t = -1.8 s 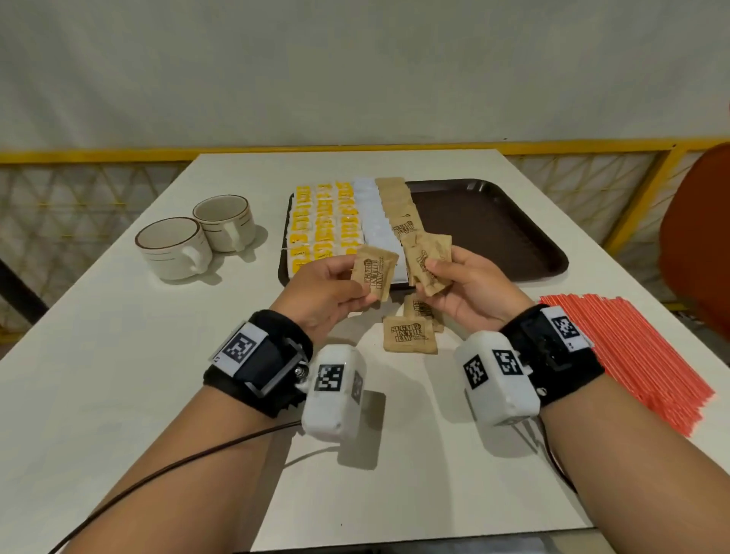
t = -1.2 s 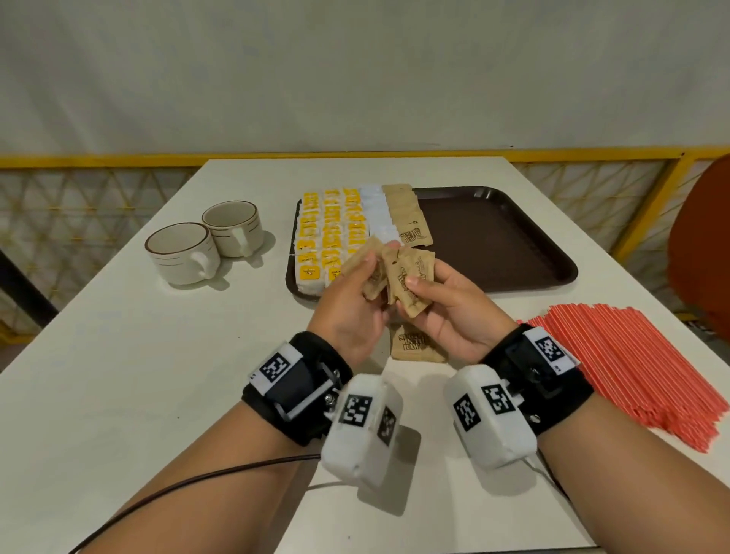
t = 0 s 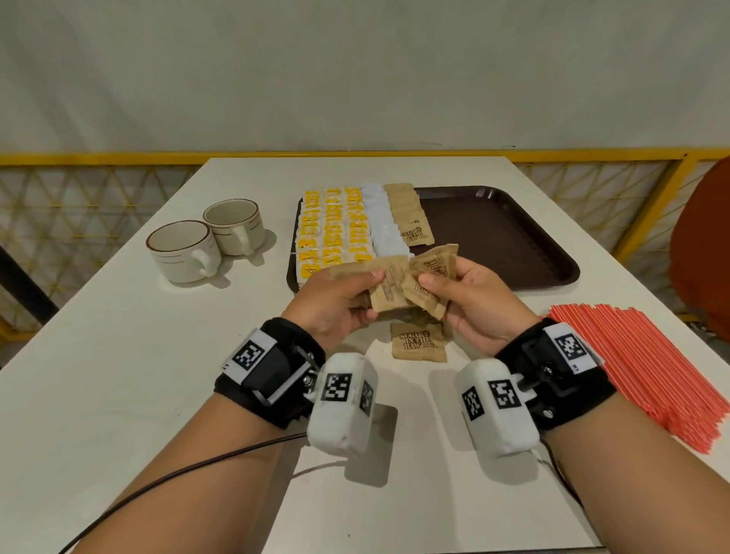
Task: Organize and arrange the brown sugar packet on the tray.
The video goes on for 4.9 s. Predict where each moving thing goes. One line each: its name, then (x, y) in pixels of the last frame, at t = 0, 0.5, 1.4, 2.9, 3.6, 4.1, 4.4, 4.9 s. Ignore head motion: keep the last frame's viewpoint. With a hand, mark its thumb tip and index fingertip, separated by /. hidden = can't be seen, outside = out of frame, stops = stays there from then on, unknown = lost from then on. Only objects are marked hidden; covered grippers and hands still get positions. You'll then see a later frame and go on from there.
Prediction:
stack of brown sugar packets: (408, 283) (412, 274) (417, 289) (379, 284) (379, 303) (356, 288) (340, 288) (348, 295)
brown sugar packet: (431, 322) (431, 322) (431, 322) (431, 322) (431, 322) (431, 322) (431, 322) (433, 353)
left hand: (380, 269)/(389, 272) (360, 259)/(393, 268) (378, 274)/(396, 269) (356, 239)/(398, 257) (369, 238)/(416, 264) (364, 239)/(373, 251) (357, 246)/(361, 254) (370, 259)/(372, 264)
right hand: (425, 277)/(412, 262) (432, 274)/(413, 264) (414, 282)/(406, 275) (402, 278)/(409, 268) (376, 328)/(356, 279) (395, 293)/(388, 255) (417, 356)/(413, 304) (420, 346)/(418, 323)

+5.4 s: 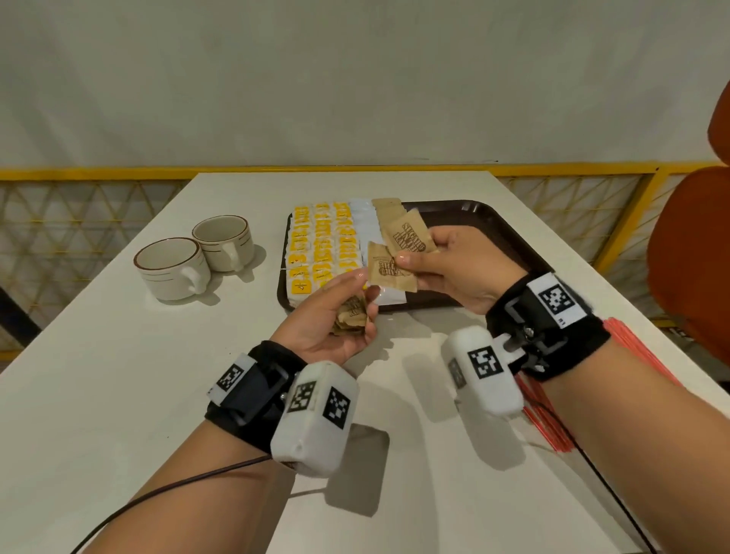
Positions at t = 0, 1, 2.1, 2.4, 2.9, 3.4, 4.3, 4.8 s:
stack of brown sugar packets: (350, 314) (340, 312) (350, 304) (360, 301) (359, 301) (357, 304) (358, 294) (363, 309)
brown sugar packet: (391, 268) (365, 277) (361, 295) hidden hidden hidden hidden hidden
brown sugar packet: (409, 234) (401, 267) (386, 280) (366, 283) hidden hidden hidden hidden
left hand: (370, 275)/(371, 270) (359, 282)/(356, 278) (327, 251)/(366, 264) (342, 253)/(387, 266) (311, 247)/(386, 260) (305, 248)/(381, 265) (375, 271)/(387, 263) (394, 310)/(400, 280)
right hand: (399, 261)/(393, 249) (406, 274)/(396, 256) (382, 272)/(387, 259) (360, 267)/(379, 263) (361, 329)/(336, 263) (347, 339)/(324, 285) (333, 334)/(331, 284) (369, 308)/(350, 287)

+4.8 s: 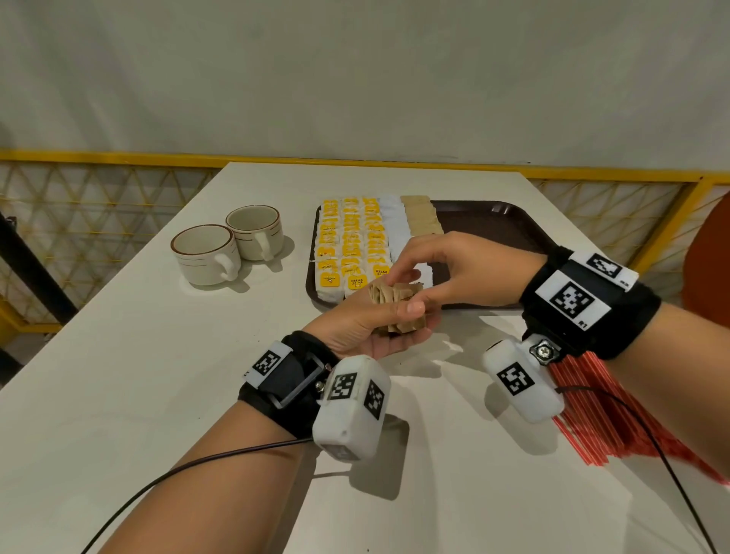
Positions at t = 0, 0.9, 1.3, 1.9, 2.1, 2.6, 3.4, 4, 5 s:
stack of brown sugar packets: (397, 306) (392, 205) hidden hidden hidden (416, 214) (433, 207) (439, 221) hidden
left hand: (432, 309)/(434, 279) (415, 215)/(423, 220) (426, 229)/(427, 232) (424, 238)/(425, 240) (422, 236)/(425, 240) (433, 202)/(434, 190) (438, 161)/(454, 190) (445, 193)/(450, 193) (425, 243)/(421, 246)
right hand: (402, 306)/(384, 283) (474, 226)/(467, 225) (450, 248)/(446, 241) (442, 256)/(450, 240) (446, 258)/(453, 240) (445, 214)/(453, 212) (441, 205)/(449, 201) (451, 217)/(446, 215) (447, 267)/(460, 261)

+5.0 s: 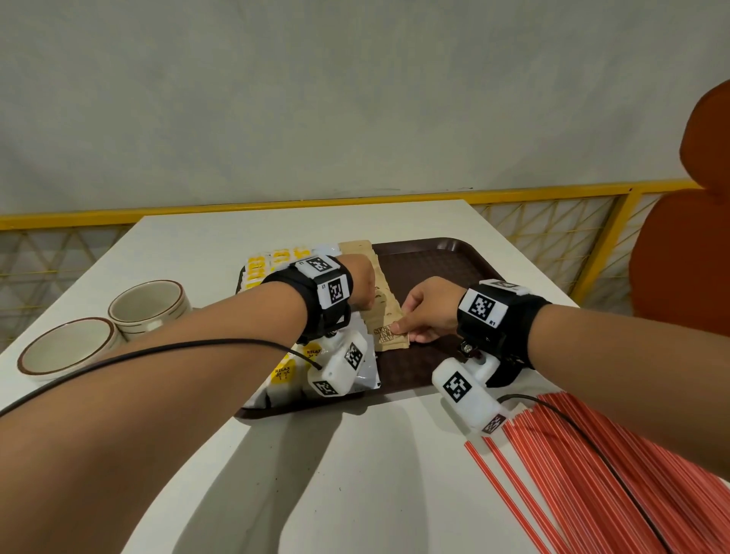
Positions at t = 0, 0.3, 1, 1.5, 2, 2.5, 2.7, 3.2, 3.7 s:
stack of brown sugar packets: hidden hidden (393, 295) (402, 345) (398, 354) stops
left hand: (366, 301)/(363, 305) (365, 298)/(364, 299) (392, 278)/(399, 283) (379, 325)/(379, 327) (375, 323)/(370, 323) (362, 308)/(363, 312) (346, 294)/(349, 300) (254, 261)/(272, 275) (249, 288)/(266, 293)
right hand: (393, 332)/(405, 324) (398, 335)/(404, 313) (395, 291)/(401, 289) (403, 343)/(410, 338) (408, 351)/(416, 332) (406, 348)/(416, 329) (411, 347)/(422, 339) (395, 304)/(409, 286) (385, 305)/(393, 301)

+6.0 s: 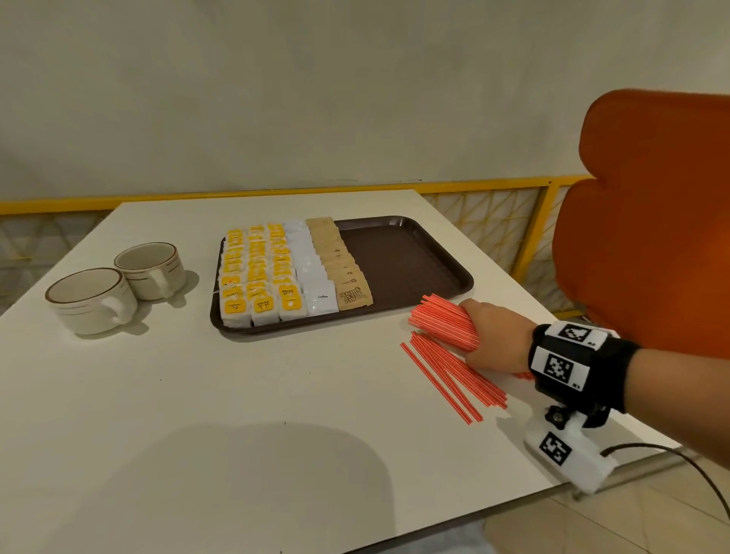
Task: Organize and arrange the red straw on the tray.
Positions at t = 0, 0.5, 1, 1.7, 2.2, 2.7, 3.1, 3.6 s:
bundle of red straws: (462, 329) (457, 310) (343, 300) (299, 334) (299, 340) (280, 368) (288, 350) (287, 367)
right hand: (450, 358)/(450, 318) (454, 341)/(449, 302) (330, 328)/(314, 293) (263, 385)/(263, 347) (335, 270)/(307, 237) (231, 310)/(215, 268) (237, 290)/(229, 251) (252, 301)/(238, 290)

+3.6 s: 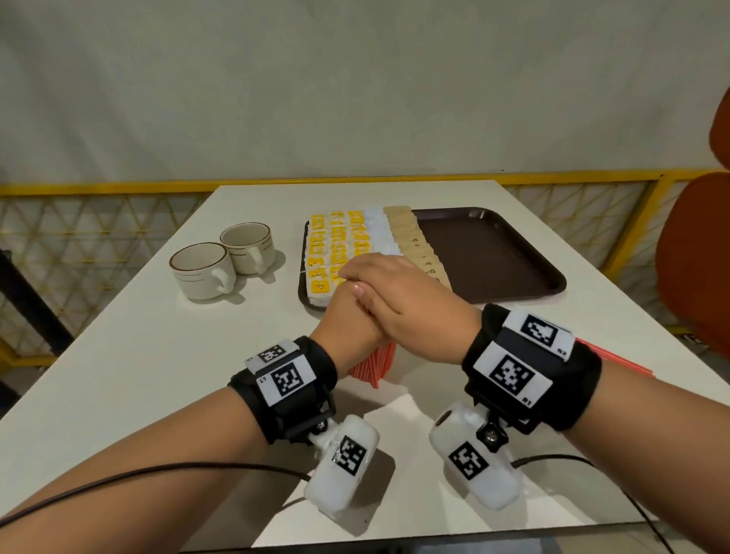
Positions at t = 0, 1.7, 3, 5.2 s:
bundle of red straws: (374, 348) (365, 322) (482, 211) (468, 222)
left hand: (372, 286)/(372, 272) (405, 307)/(396, 281) (487, 195)/(483, 214) (451, 220)/(456, 213)
right hand: (350, 282)/(334, 271) (355, 279)/(338, 235) (472, 233)/(470, 235) (469, 250)/(470, 235)

